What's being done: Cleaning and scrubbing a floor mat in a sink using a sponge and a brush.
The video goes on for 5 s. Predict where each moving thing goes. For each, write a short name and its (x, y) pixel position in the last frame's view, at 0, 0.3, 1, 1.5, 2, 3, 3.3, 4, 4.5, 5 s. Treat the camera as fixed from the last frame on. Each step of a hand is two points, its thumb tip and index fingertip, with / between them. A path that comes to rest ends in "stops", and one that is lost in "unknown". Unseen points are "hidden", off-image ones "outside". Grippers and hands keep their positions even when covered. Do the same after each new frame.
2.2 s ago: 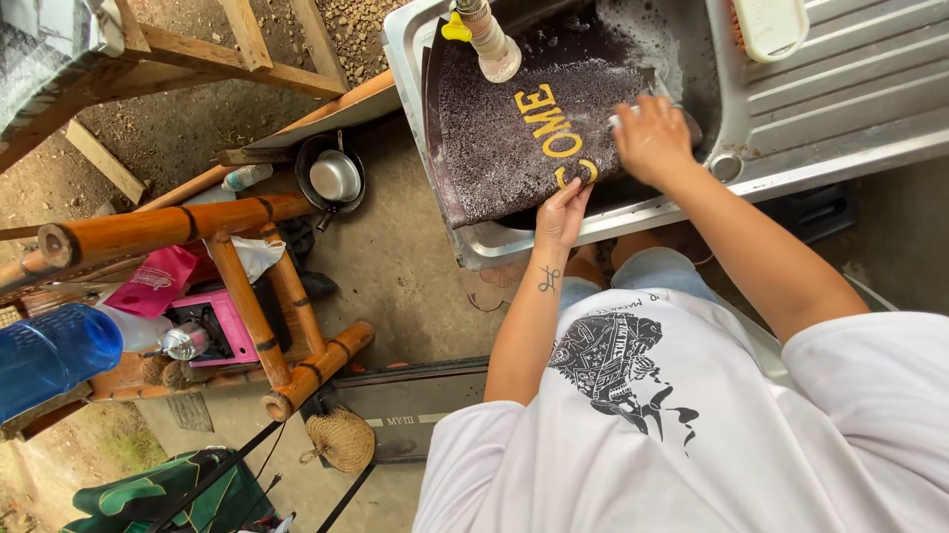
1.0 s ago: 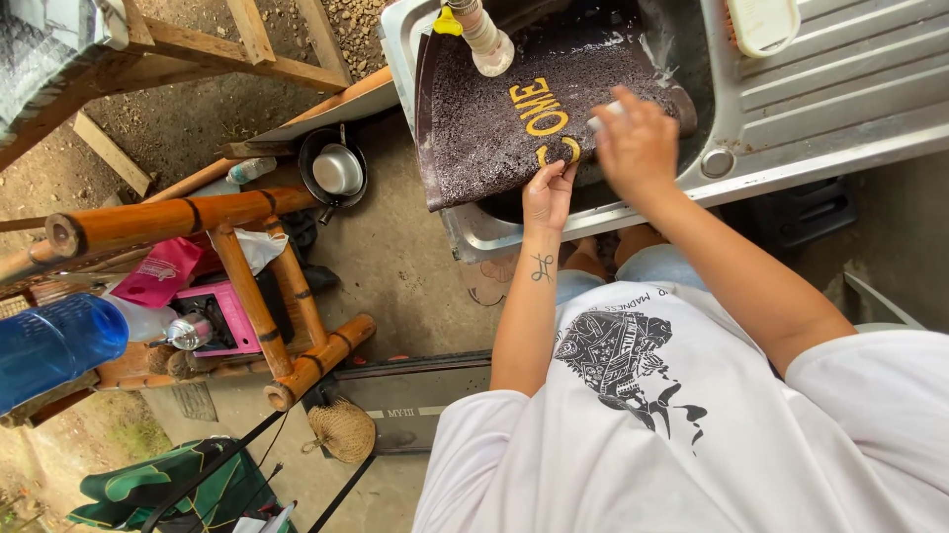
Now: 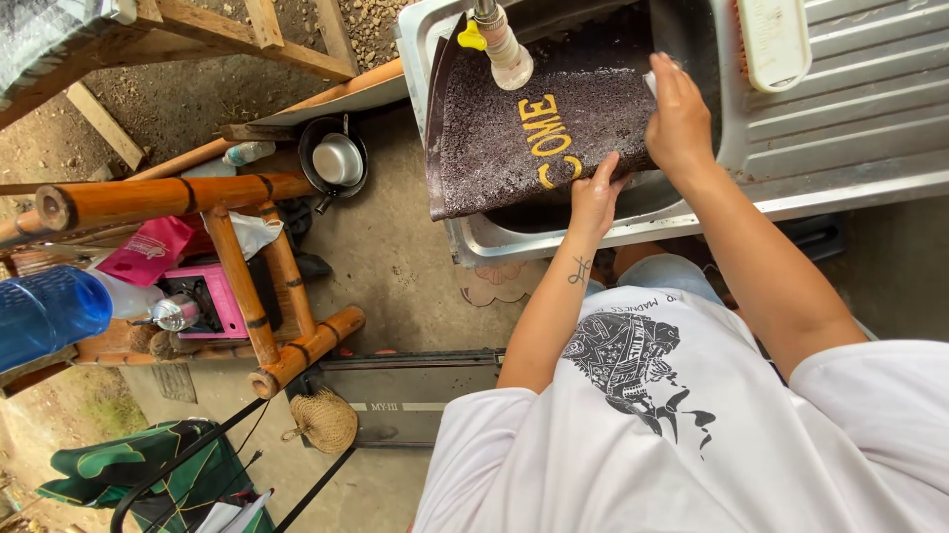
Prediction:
white rectangular sponge bar: (654, 84) (556, 65) (576, 141) (606, 117) (651, 118) (682, 130) (666, 91) (675, 104) (672, 100) (625, 116)
left hand: (612, 157)/(617, 148) (608, 164)/(615, 160) (592, 164)/(595, 151) (585, 152)/(595, 143) (590, 159)/(587, 140) (586, 158)/(581, 139) (586, 158)/(582, 140) (588, 153)/(584, 135) (593, 152)/(591, 137) (591, 154)/(592, 143)
right hand: (661, 102)/(654, 62) (552, 43)/(544, 30) (545, 121)/(535, 127) (591, 141)/(591, 104) (637, 128)/(647, 102) (669, 136)/(684, 111) (655, 97)/(668, 73) (664, 121)/(672, 92) (661, 112)/(666, 90) (611, 130)/(612, 108)

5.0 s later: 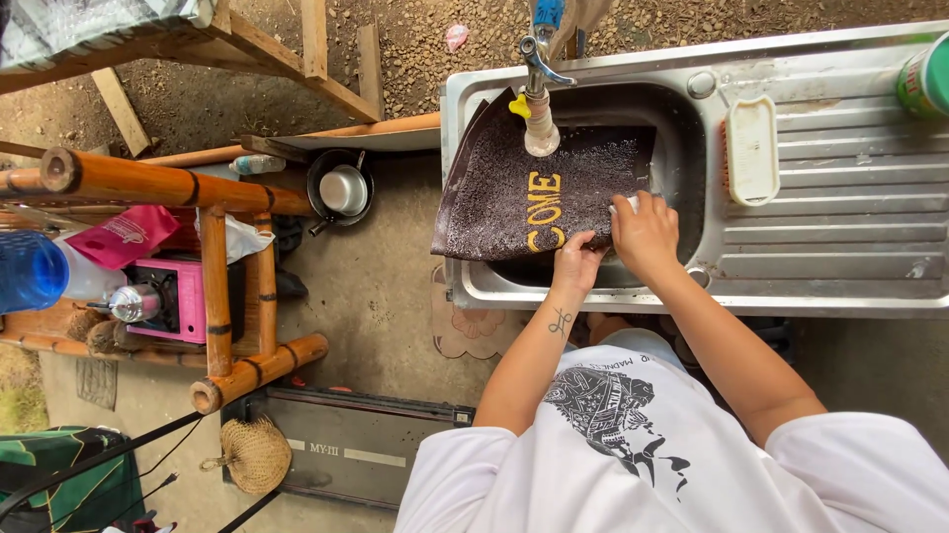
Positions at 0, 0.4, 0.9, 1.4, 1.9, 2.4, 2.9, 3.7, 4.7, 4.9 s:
brown welcome mat with yellow letters: (546, 190) (548, 189) (548, 188) (549, 183) (548, 180) (549, 183) (547, 182) (545, 177) stops
white rectangular sponge bar: (627, 206) (597, 172) (540, 148) (545, 228) (576, 217) (604, 208) (597, 209) (645, 199) (648, 204) (658, 209)
left hand: (588, 232)/(591, 223) (585, 237)/(590, 231) (583, 239)/(588, 235) (532, 220)/(566, 200) (537, 216)/(575, 198) (535, 217)/(570, 199) (535, 213)/(573, 195) (536, 210)/(574, 194) stops
right hand: (614, 214)/(617, 197) (599, 145)/(587, 147) (552, 114)/(535, 113) (532, 240)/(539, 217) (605, 195)/(620, 191) (604, 208)/(610, 199) (598, 209)/(600, 197) (649, 199)/(649, 193) (645, 205)/(651, 190) (642, 212)/(654, 196)

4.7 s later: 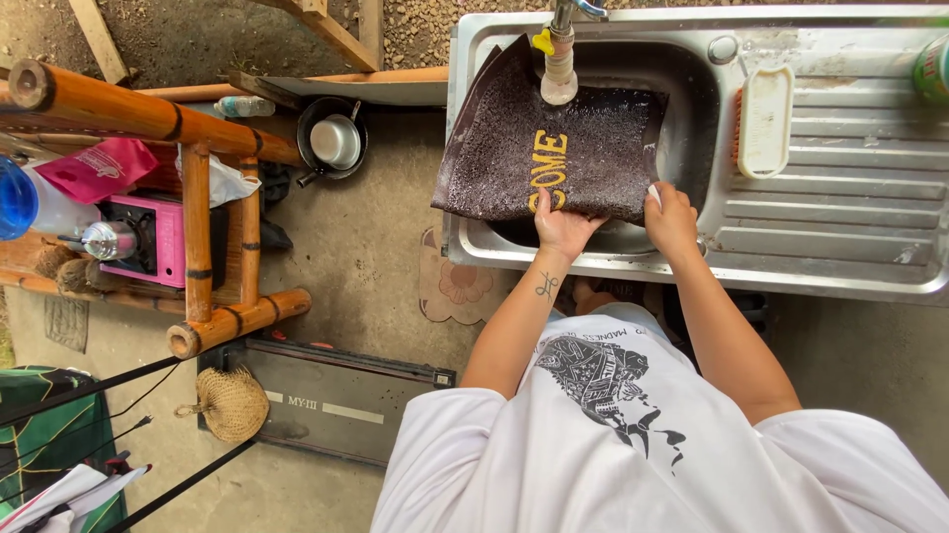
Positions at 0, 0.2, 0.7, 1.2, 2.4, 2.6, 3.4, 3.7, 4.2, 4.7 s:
brown welcome mat with yellow letters: (552, 148) (550, 152) (547, 160) (553, 157) (564, 165) (563, 168) (557, 155) (561, 168) (551, 175) (561, 159)
white rectangular sponge bar: (654, 195) (662, 201) (678, 191) (667, 160) (823, 32) (816, 40) (812, 54) stops
white scrub brush with orange bristles: (764, 123) (764, 123) (764, 123) (764, 123) (764, 123) (764, 123) (749, 94) (722, 103) (549, 114) (462, 184)
left hand: (540, 184)/(577, 170) (542, 188)/(575, 174) (593, 204)/(590, 195) (538, 207)/(545, 201) (547, 214)/(559, 205) (548, 216)/(560, 207) (495, 201)/(490, 202) (469, 206)/(478, 198) (464, 204)/(464, 191) (460, 195)/(468, 178)
right hand: (649, 196)/(657, 181) (645, 203)/(659, 187) (652, 212)/(667, 176) (680, 180)/(668, 141) (826, 39)/(861, 17) (808, 53)/(842, 38) (731, 97)/(762, 74) (697, 124)/(736, 74) (562, 84)/(551, 79) (472, 192)/(462, 154)

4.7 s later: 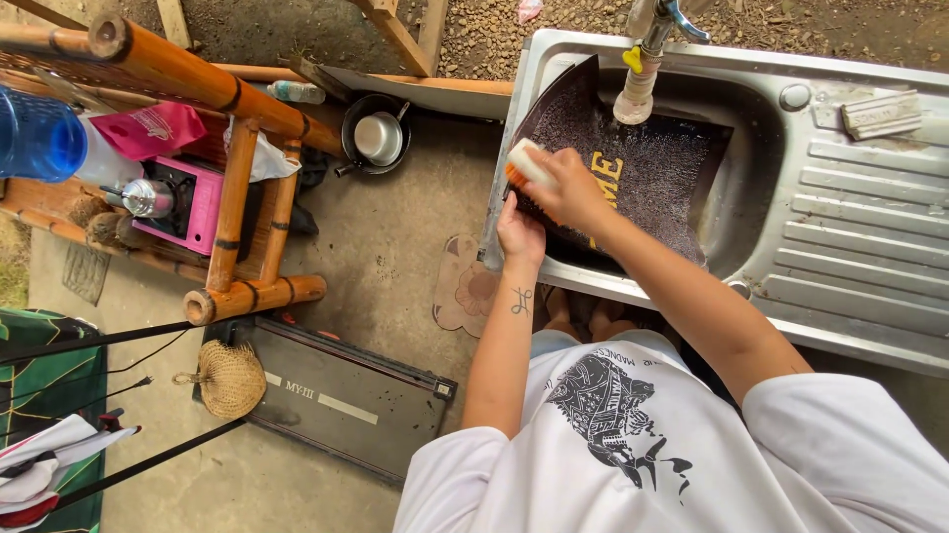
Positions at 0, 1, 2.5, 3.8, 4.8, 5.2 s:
white scrub brush with orange bristles: (540, 173) (547, 175) (544, 154) (537, 176) (540, 174) (536, 208)
right hand: (532, 190)/(530, 152) (541, 198)/(531, 161) (540, 178)/(531, 141) (534, 192)/(524, 156) (536, 190)/(529, 153) (537, 222)/(523, 183)

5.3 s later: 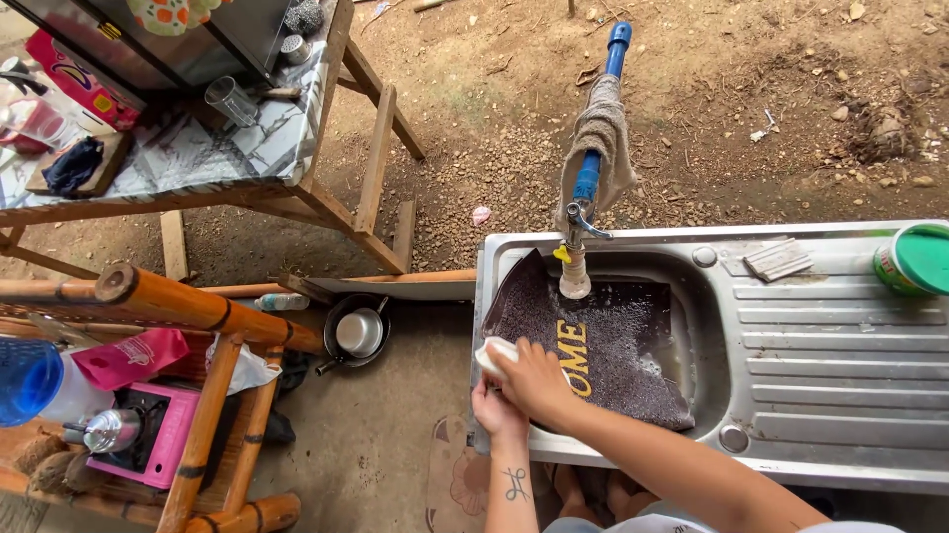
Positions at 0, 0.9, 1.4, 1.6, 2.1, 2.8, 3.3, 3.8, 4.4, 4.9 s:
white scrub brush with orange bristles: (504, 361) (501, 338) (505, 378) (503, 340) (509, 378) (502, 348) (507, 339) (501, 348) (518, 318) (571, 299)
left hand: (482, 382)/(498, 358) (475, 361)/(489, 342) (474, 365)/(494, 351) (478, 366)/(494, 349) (476, 376)/(496, 361) (476, 378)/(491, 362) (478, 382)/(490, 364) (480, 379)/(496, 363) (479, 380)/(494, 363) (516, 383)/(520, 385)
right hand: (507, 381)/(489, 350) (498, 357)/(490, 326) (504, 399)/(489, 363) (504, 362)/(493, 330) (511, 398)/(496, 363) (506, 368)/(490, 339) (508, 358)/(498, 330) (509, 368)/(492, 337) (518, 334)/(514, 306) (582, 276)/(563, 277)

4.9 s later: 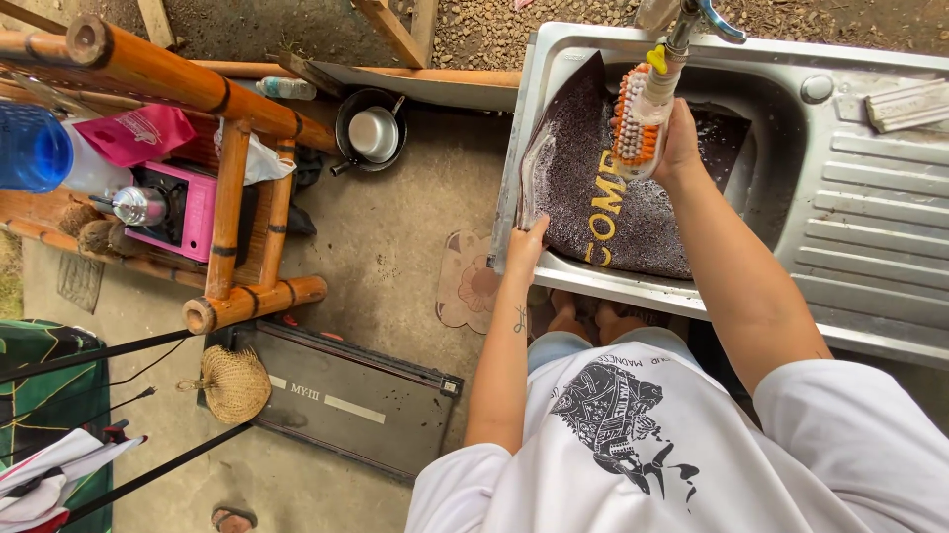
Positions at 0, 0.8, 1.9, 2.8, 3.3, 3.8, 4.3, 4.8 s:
brown welcome mat with yellow letters: (623, 190) (639, 168) (618, 191) (628, 162) (626, 167) (632, 151) (603, 164) (613, 162)
white scrub brush with orange bristles: (638, 121) (601, 192) (626, 138) (643, 214) (621, 211) (631, 191) (650, 175) (633, 216)
left hand: (545, 216)/(548, 218) (553, 186)/(575, 187) (582, 226)/(568, 208) (548, 194)/(576, 187) (552, 187)/(584, 186) (556, 182)/(592, 179) (564, 186)/(598, 179) (544, 187)/(578, 180)
right hand: (661, 90)/(635, 90) (595, 206)/(592, 160) (626, 127)/(630, 105) (619, 221)/(622, 187) (585, 217)/(595, 180) (607, 194)/(610, 154) (628, 177)/(636, 139) (601, 219)/(611, 180)

